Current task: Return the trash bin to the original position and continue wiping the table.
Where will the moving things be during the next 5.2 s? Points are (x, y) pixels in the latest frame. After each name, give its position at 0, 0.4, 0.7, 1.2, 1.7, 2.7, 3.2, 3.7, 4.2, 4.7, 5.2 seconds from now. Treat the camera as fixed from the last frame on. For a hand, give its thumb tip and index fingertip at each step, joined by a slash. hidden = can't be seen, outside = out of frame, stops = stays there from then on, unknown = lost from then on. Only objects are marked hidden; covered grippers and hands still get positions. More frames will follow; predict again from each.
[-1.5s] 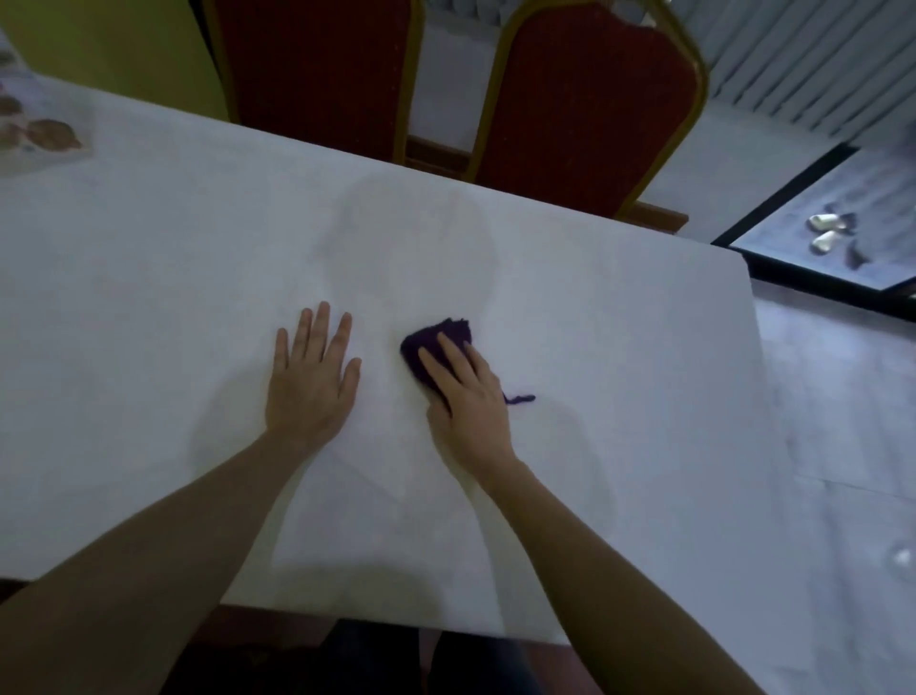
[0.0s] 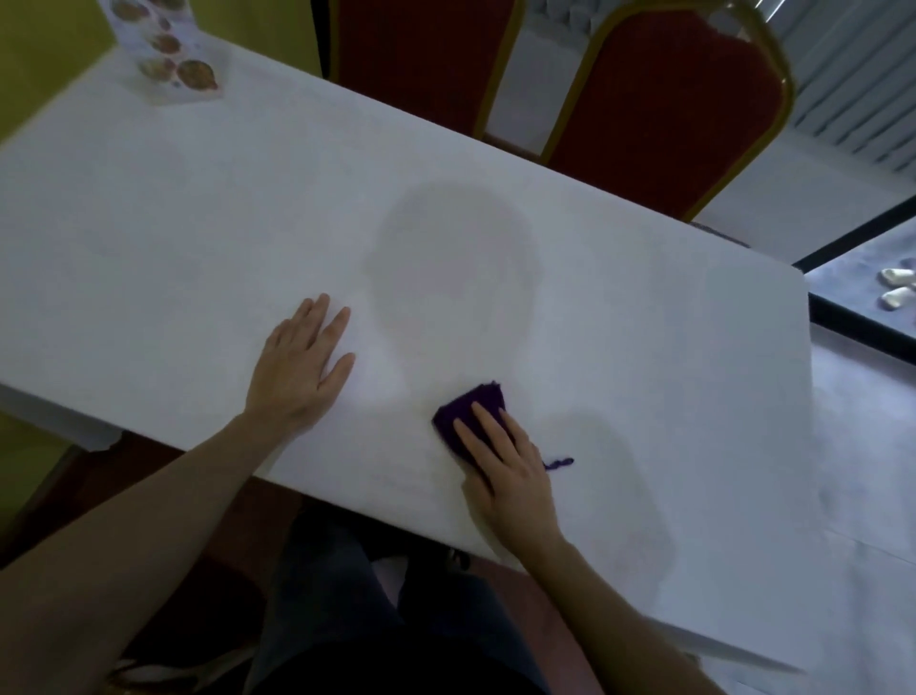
purple cleaning cloth: (478, 426) (469, 309) (291, 362) (355, 228) (444, 237) (410, 120) (344, 172) (197, 150) (239, 140) (48, 247) (61, 215)
left hand: (346, 355)/(341, 311) (190, 282)/(186, 245) (185, 287)/(182, 246) (187, 244)/(191, 213) (217, 204)/(219, 172) (217, 202)/(219, 169) (159, 204)/(151, 171) outside outside outside outside
right hand: (475, 473)/(463, 426) (448, 332)/(458, 297) (287, 406)/(276, 362) (337, 255)/(347, 224) (429, 257)/(442, 231) (395, 136)/(409, 109) (346, 198)/(336, 168) (198, 180)/(189, 152) (236, 164)/(232, 130) (60, 284)/(42, 256) (59, 251)/(56, 219)

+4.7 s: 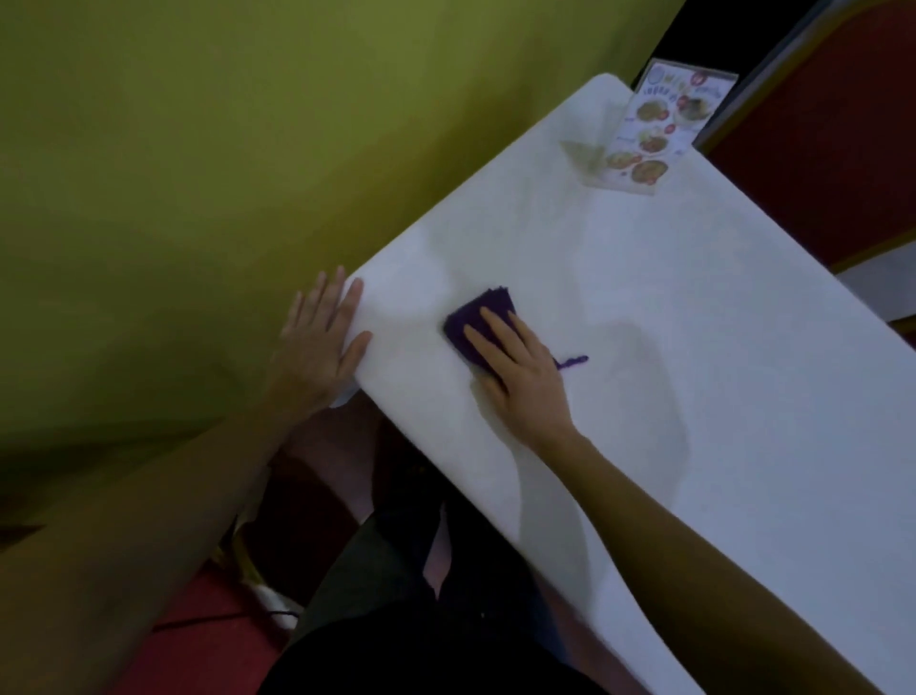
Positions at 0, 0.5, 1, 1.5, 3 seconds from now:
purple cleaning cloth: (487, 328) (507, 301) (511, 449) (528, 465) outside
left hand: (365, 333)/(355, 284) (363, 334)/(354, 288) (465, 397)/(459, 350) (513, 439)/(510, 420) outside
right hand: (485, 369)/(476, 333) (494, 336)/(495, 297) (517, 478)/(533, 422) (530, 505)/(556, 480) outside

